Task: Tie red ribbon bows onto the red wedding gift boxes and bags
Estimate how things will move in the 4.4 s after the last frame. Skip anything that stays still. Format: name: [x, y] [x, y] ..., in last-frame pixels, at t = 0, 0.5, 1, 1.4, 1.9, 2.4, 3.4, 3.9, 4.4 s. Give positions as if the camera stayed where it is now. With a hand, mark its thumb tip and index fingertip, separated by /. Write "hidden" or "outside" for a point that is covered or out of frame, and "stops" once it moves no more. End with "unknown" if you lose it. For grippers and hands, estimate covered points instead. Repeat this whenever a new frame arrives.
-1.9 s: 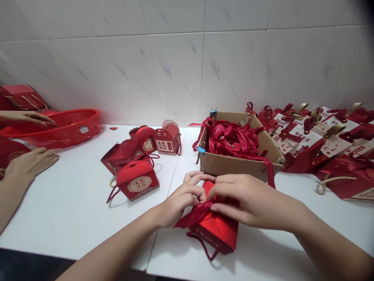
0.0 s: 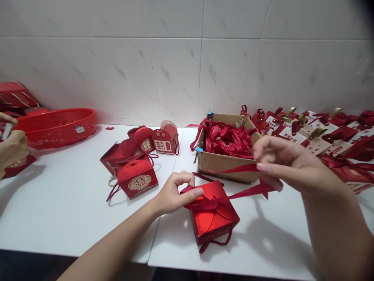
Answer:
red gift box with cord handle: [213, 212] [213, 217] [213, 217] [215, 219] [217, 224] [221, 234] [219, 231] [211, 231] [215, 232]
dark red satin ribbon: [217, 201] [224, 203] [222, 202] [219, 203] [223, 206] [235, 189] [214, 198] [217, 191] [212, 201]
left hand: [203, 190]/[185, 194] [195, 189]/[172, 188] [193, 186]/[179, 184] [206, 201]/[203, 191] [206, 198]/[204, 187] [227, 188]/[225, 183] [198, 194]/[179, 203] [219, 178]/[219, 173] [214, 202]/[207, 203]
right hand: [260, 167]/[260, 162] [293, 194]/[288, 186] [283, 199]/[284, 193] [241, 202]/[241, 204] [248, 209]/[250, 219] [249, 198]/[241, 188] [219, 193]/[215, 193] [211, 198]/[212, 210] [214, 195]/[218, 187]

